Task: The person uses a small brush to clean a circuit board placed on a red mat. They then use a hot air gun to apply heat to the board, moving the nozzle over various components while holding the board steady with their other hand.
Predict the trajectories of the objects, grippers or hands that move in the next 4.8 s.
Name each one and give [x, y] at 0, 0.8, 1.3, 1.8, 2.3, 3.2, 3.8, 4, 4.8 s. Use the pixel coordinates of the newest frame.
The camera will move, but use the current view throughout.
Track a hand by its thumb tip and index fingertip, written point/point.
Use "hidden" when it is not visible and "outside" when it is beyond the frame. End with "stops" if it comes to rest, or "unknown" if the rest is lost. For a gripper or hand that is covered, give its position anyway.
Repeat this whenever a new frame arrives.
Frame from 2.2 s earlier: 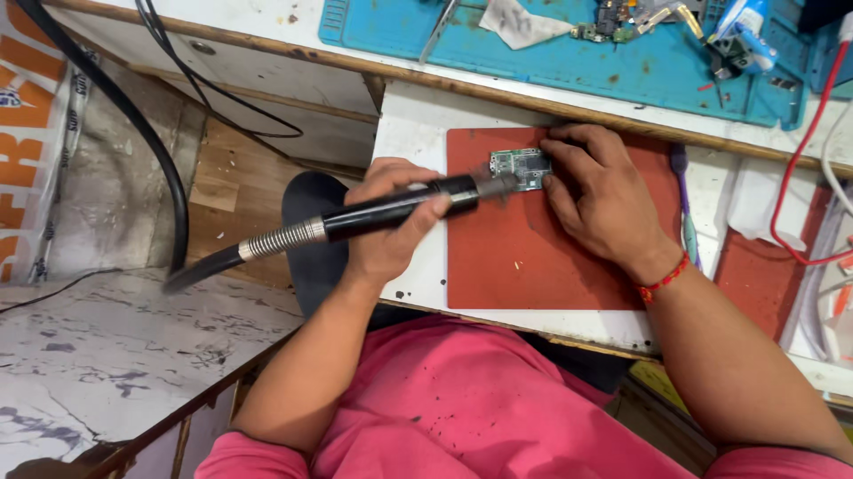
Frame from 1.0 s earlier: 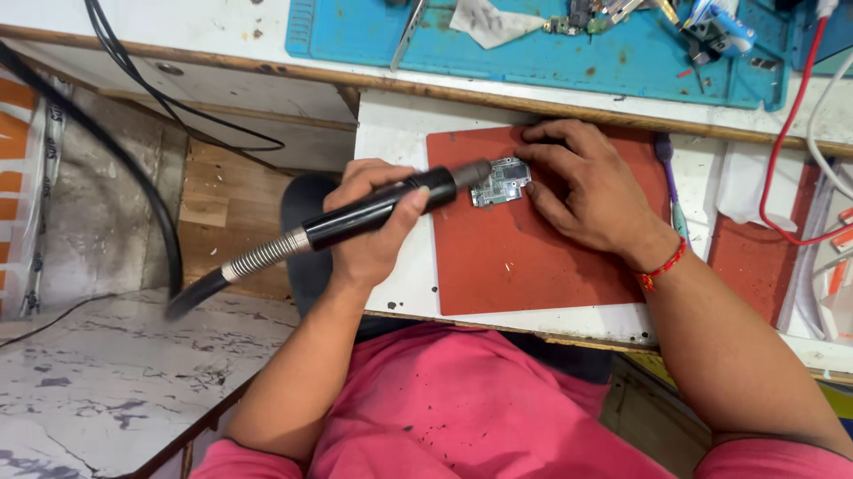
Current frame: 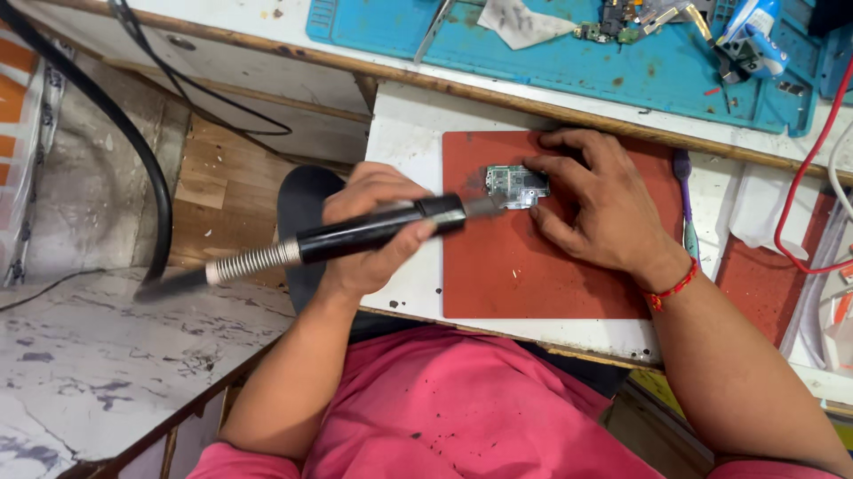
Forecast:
black hot air gun: [368, 232] [358, 215] [360, 219] [372, 230] [372, 228] [374, 229] [362, 216] [350, 211] [379, 235]
small green circuit board: [516, 186] [505, 205] [503, 192] [508, 182] [505, 187] [505, 186] [519, 196] [518, 187] [524, 186]
left hand: [432, 225]/[421, 196] [420, 202]/[405, 177] [422, 209]/[411, 189] [435, 229]/[423, 195] [437, 224]/[421, 196] [436, 232]/[427, 198] [423, 211]/[412, 191] [407, 196]/[397, 174] [443, 239]/[434, 208]
right hand: [538, 213]/[530, 162] [539, 222]/[524, 172] [527, 210]/[524, 159] [537, 194]/[538, 157] [540, 196]/[535, 161] [526, 219]/[525, 168] [538, 216]/[538, 171] [536, 209]/[536, 163] [546, 211]/[538, 160]

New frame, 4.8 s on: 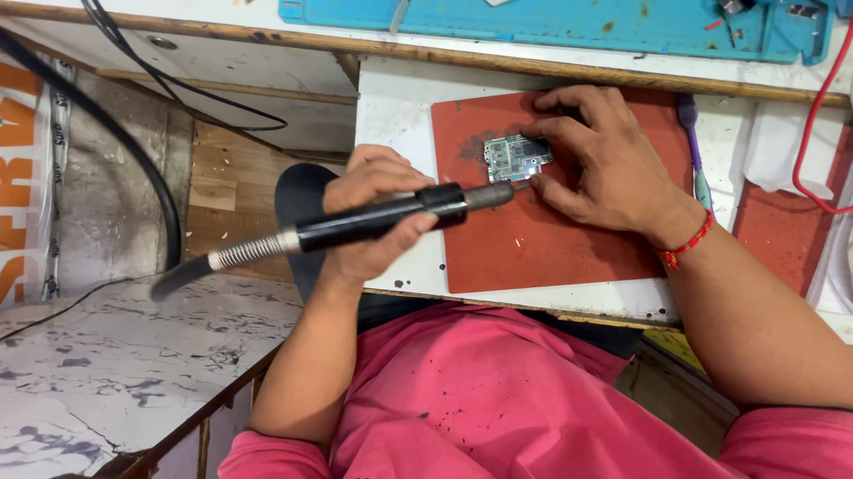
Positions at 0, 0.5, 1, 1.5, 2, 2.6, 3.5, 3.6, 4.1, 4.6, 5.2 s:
black hot air gun: [368, 221] [371, 215] [378, 217] [359, 206] [358, 207] [361, 198] [349, 199] [357, 212] [356, 202] [350, 199] [368, 215]
left hand: [433, 219]/[421, 188] [436, 215]/[421, 179] [443, 219]/[425, 179] [421, 195]/[406, 158] [419, 202]/[409, 169] [421, 186]/[405, 152] [405, 180]/[396, 158] [421, 199]/[412, 171] [412, 183]/[400, 163] [408, 177]/[396, 155] [436, 215]/[420, 172]

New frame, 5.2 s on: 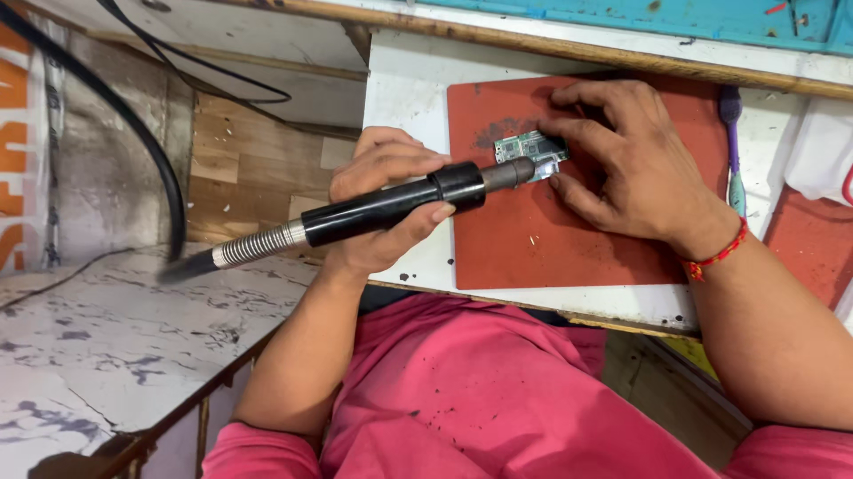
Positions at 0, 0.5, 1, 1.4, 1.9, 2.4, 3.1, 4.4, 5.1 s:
black hot air gun: [378, 209] [390, 210] [379, 200] [387, 211] [385, 210] [371, 194] [372, 192] [366, 196] [353, 184]
left hand: [451, 211]/[436, 164] [459, 207]/[442, 165] [445, 194]/[429, 156] [458, 219]/[446, 171] [452, 212]/[433, 181] [437, 181]/[424, 154] [436, 176]/[418, 147] [431, 181]/[421, 159] [415, 164]/[401, 139]
right hand: [564, 179]/[551, 124] [557, 168]/[555, 126] [553, 162]/[551, 119] [563, 163]/[555, 115] [551, 184]/[551, 109] [555, 173]/[547, 120] [560, 168]/[550, 115] [570, 162]/[559, 110] [559, 158]/[551, 113]

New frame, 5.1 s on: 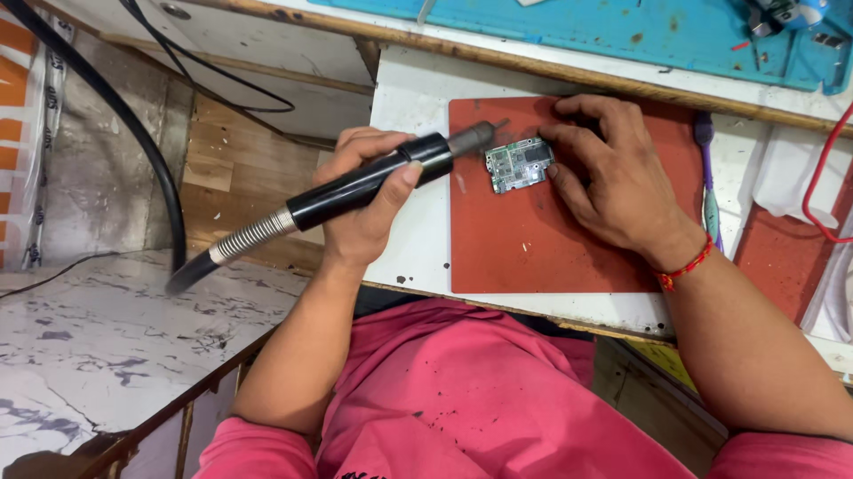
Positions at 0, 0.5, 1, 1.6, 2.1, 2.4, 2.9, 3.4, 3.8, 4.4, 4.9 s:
black hot air gun: [359, 186] [367, 193] [377, 199] [372, 190] [367, 186] [378, 196] [378, 207] [388, 214] [369, 199] [381, 208] [383, 203]
small green circuit board: [518, 165] [514, 169] [513, 166] [516, 163] [521, 155] [521, 164] [527, 159] [536, 161] [538, 157] [529, 165] [532, 169]
left hand: [419, 170]/[406, 145] [429, 178]/[415, 154] [442, 198]/[430, 169] [434, 180]/[422, 161] [425, 173]/[411, 147] [438, 194]/[429, 165] [441, 204]/[428, 172] [452, 216]/[442, 178] [432, 188]/[419, 165] [443, 204]/[431, 174] [448, 196]/[436, 169]
right hand: [553, 171]/[547, 129] [545, 179]/[550, 140] [550, 176]/[543, 134] [535, 187]/[534, 133] [543, 180]/[538, 130] [548, 185]/[537, 136] [552, 185]/[548, 133] [557, 189]/[551, 137] [557, 183]/[550, 130] [552, 192]/[543, 140] [568, 179]/[558, 135]

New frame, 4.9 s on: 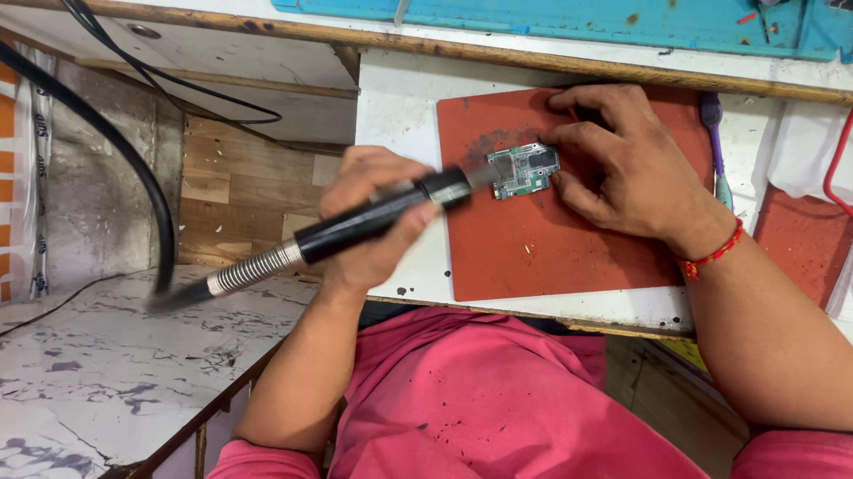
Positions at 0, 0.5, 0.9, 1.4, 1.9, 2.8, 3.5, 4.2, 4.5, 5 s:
black hot air gun: [369, 221] [363, 213] [370, 233] [376, 229] [375, 223] [371, 230] [367, 225] [360, 226] [353, 213] [359, 215]
small green circuit board: [524, 170] [513, 154] [515, 159] [515, 165] [515, 166] [517, 156] [522, 159] [520, 167] [517, 174] [515, 162]
left hand: [436, 208]/[422, 181] [422, 196]/[406, 169] [439, 236]/[428, 194] [443, 227]/[430, 194] [440, 221]/[425, 191] [440, 229]/[424, 190] [433, 222]/[420, 188] [428, 215]/[416, 185] [416, 194]/[401, 168] [427, 198]/[405, 166]
right hand: [562, 178]/[547, 133] [549, 175]/[549, 130] [553, 169]/[538, 125] [552, 174]/[540, 127] [550, 175]/[541, 130] [540, 183]/[529, 126] [547, 183]/[531, 131] [542, 191]/[531, 137] [535, 200]/[530, 144] [543, 184]/[538, 128]

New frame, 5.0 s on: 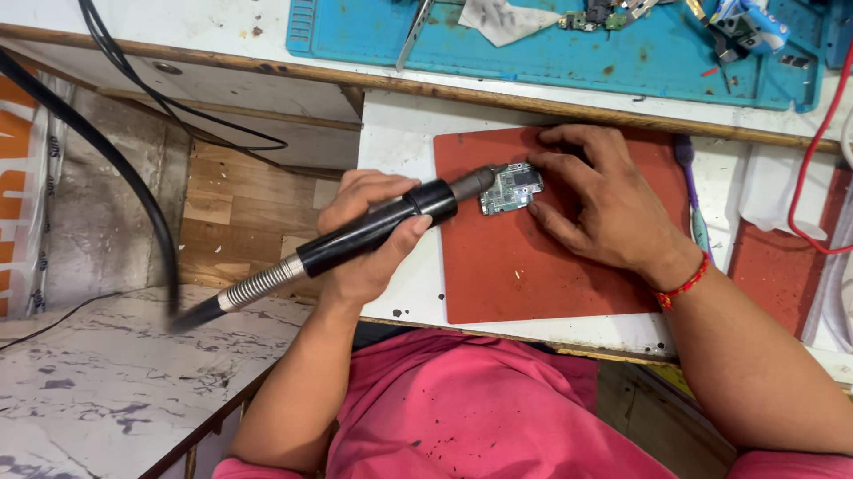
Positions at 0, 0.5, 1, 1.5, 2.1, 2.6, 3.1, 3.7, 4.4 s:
black hot air gun: [365, 233] [371, 236] [371, 241] [363, 240] [356, 223] [354, 222] [349, 220] [355, 237] [360, 237]
left hand: [429, 219]/[409, 189] [431, 229]/[416, 206] [435, 244]/[424, 209] [427, 234]/[414, 208] [416, 205]/[400, 181] [410, 206]/[394, 182] [408, 206]/[393, 182] [419, 228]/[409, 200] [423, 229]/[408, 199]
right hand: [536, 208]/[532, 157] [542, 201]/[533, 159] [540, 202]/[533, 160] [544, 193]/[541, 153] [545, 191]/[534, 152] [542, 191]/[532, 150] [541, 190]/[529, 153] [523, 199]/[518, 149] [530, 200]/[523, 152]

